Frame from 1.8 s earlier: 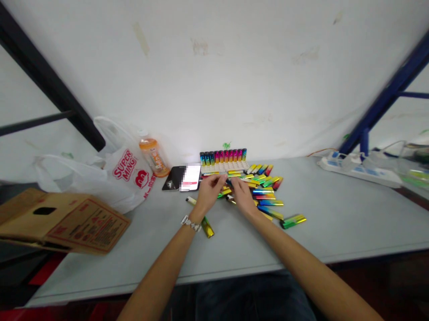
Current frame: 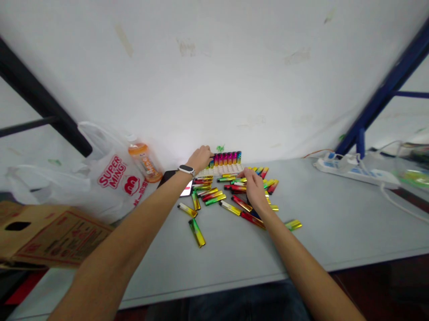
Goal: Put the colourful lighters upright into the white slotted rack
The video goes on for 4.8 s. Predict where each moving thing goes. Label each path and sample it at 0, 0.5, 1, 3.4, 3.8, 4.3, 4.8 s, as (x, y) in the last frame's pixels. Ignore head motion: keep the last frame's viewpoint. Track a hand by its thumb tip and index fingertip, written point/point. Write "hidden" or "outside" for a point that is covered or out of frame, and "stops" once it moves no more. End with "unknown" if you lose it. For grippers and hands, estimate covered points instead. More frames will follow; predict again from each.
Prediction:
blue and gold lighter: hidden hidden (257, 195) (237, 191) (236, 192) (236, 192) (239, 190)
left hand: (212, 158)/(212, 159) (211, 163)/(214, 158) (225, 171)/(227, 162) (227, 185)/(231, 184) stops
right hand: (246, 168)/(239, 179) (246, 172)/(242, 180) (259, 199)/(254, 194) (238, 179)/(236, 196) (247, 174)/(234, 196) (237, 178)/(235, 197) (240, 178)/(236, 194)

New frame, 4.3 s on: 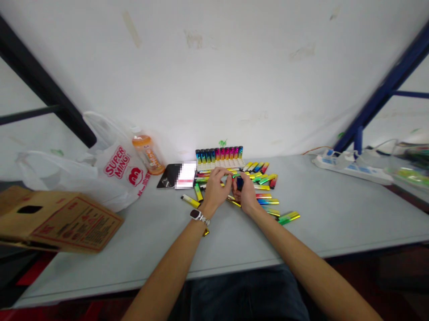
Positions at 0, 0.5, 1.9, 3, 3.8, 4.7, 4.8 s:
blue and gold lighter: (239, 183) (242, 181) (217, 151) (219, 154) stops
blue and gold lighter: (271, 212) (271, 212) (271, 212) hidden (265, 208) (238, 170) (237, 177)
left hand: (229, 176)/(233, 176) (229, 176)/(233, 176) (215, 149)/(218, 147) (219, 151)/(221, 152) (240, 172)/(242, 172) (222, 169)/(226, 172) (223, 171)/(227, 176)
right hand: (240, 170)/(237, 188) (243, 170)/(238, 185) (236, 174)/(238, 171) (245, 168)/(246, 168) (265, 211)/(265, 206) (238, 162)/(234, 169) (235, 166)/(235, 180)

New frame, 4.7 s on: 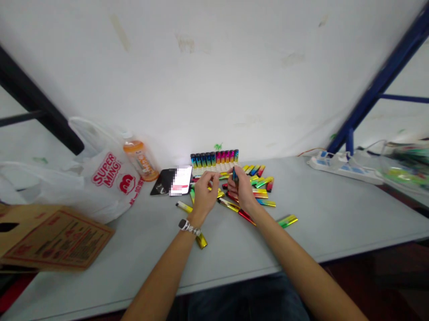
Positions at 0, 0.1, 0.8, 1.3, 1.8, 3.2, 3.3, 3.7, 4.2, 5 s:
blue and gold lighter: (235, 176) (234, 183) (240, 179) (236, 182) (239, 183) (219, 156) stops
left hand: (218, 175)/(222, 178) (220, 177)/(224, 182) (218, 165)/(226, 172) (221, 177)/(226, 185) (227, 180)/(230, 187) (222, 154)/(222, 153) (221, 155)/(222, 153) (221, 155)/(221, 155) (221, 156)/(224, 157) (249, 177)/(252, 176)
right hand: (234, 167)/(230, 175) (232, 172)/(232, 186) (235, 178)/(235, 186) (232, 179)/(235, 192) (233, 182)/(233, 191) (234, 180)/(235, 179) (234, 180)/(236, 179) (236, 179)/(236, 179) (240, 180)/(238, 181) (262, 179)/(255, 180)

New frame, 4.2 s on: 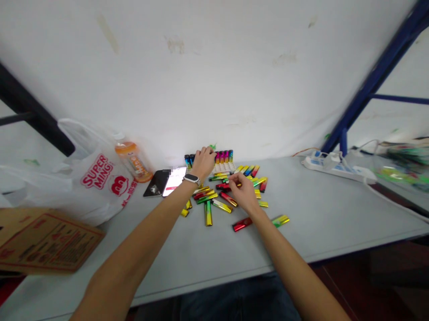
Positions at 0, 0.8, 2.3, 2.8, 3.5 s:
blue and gold lighter: (248, 171) (251, 173) (228, 175) (231, 179) (231, 181)
left hand: (213, 157)/(217, 157) (240, 178)/(243, 177) (214, 180)/(218, 179) (219, 183)/(223, 183) (219, 184)/(223, 183)
right hand: (231, 181)/(229, 181) (254, 180)/(247, 181) (226, 164)/(224, 175) (227, 177)/(229, 190) (225, 178)/(228, 191)

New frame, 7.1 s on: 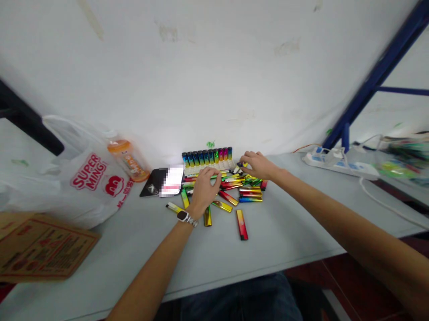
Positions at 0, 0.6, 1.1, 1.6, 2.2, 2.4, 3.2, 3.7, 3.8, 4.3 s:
blue and gold lighter: (241, 167) (228, 178) (232, 181) (231, 186) (231, 183) (231, 183) (233, 172) (223, 153) stops
left hand: (220, 174)/(221, 176) (217, 180)/(218, 185) (221, 183)/(221, 187) (222, 183)/(221, 188) (222, 184)/(222, 188) (222, 183)/(222, 187) (232, 175)/(233, 171) (226, 151)/(226, 151) stops
right hand: (242, 168)/(241, 165) (225, 170)/(227, 179) (226, 181)/(228, 191) (220, 184)/(227, 194) (225, 183)/(226, 192) (222, 183)/(224, 192) (242, 168)/(235, 170) (247, 163)/(244, 167) (246, 163)/(243, 167) (254, 161)/(250, 165)

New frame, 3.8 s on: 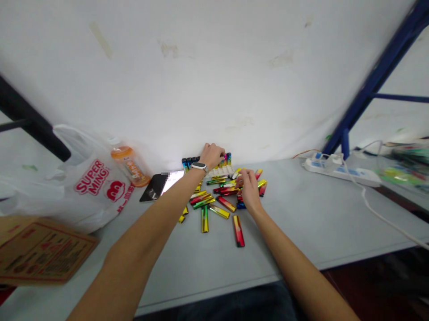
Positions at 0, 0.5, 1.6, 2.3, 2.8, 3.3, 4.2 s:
blue and gold lighter: (243, 206) (243, 206) (238, 207) (209, 182) (219, 189) stops
left hand: (224, 157)/(224, 157) (222, 158)/(224, 158) (208, 193)/(219, 192) (204, 189)/(211, 189) (213, 195)/(219, 197) (211, 195)/(218, 197) (211, 192)/(217, 194)
right hand: (242, 170)/(240, 174) (250, 168)/(247, 171) (244, 207)/(240, 205) (217, 171)/(221, 172) (219, 180)/(226, 193) (221, 182)/(224, 193) (221, 183)/(223, 193)

